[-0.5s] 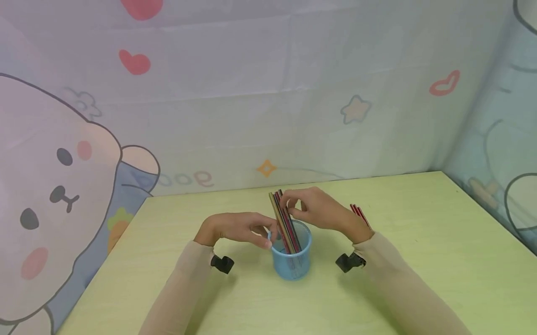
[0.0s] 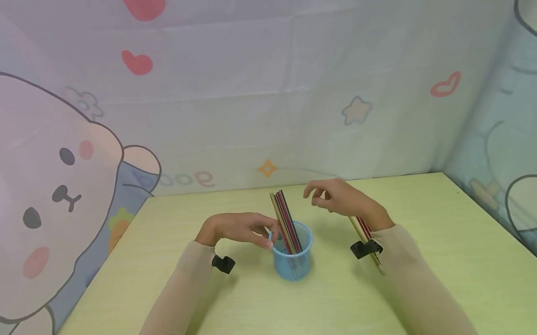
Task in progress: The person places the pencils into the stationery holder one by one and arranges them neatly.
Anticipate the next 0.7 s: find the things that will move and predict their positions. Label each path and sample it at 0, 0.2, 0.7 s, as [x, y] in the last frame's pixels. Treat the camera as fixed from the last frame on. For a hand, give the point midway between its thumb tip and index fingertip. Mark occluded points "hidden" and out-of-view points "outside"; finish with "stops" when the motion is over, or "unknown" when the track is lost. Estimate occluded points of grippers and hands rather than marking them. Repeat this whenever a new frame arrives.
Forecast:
right hand: [305, 198] [320, 198] [334, 205]

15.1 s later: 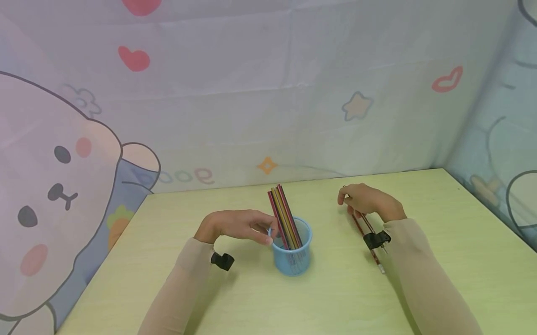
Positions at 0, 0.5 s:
red striped pencil: [369, 226] [350, 208]
right hand: [336, 200] [317, 186]

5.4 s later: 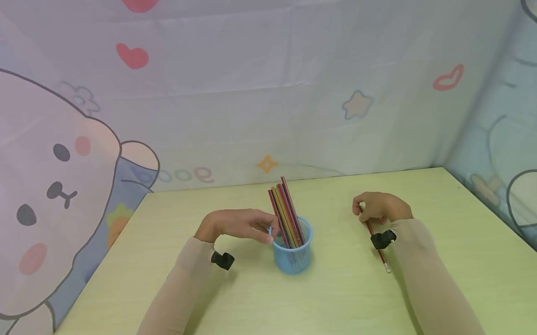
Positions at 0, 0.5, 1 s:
red striped pencil: [374, 235] [369, 236] [353, 226]
right hand: [354, 215] [343, 214] [331, 198]

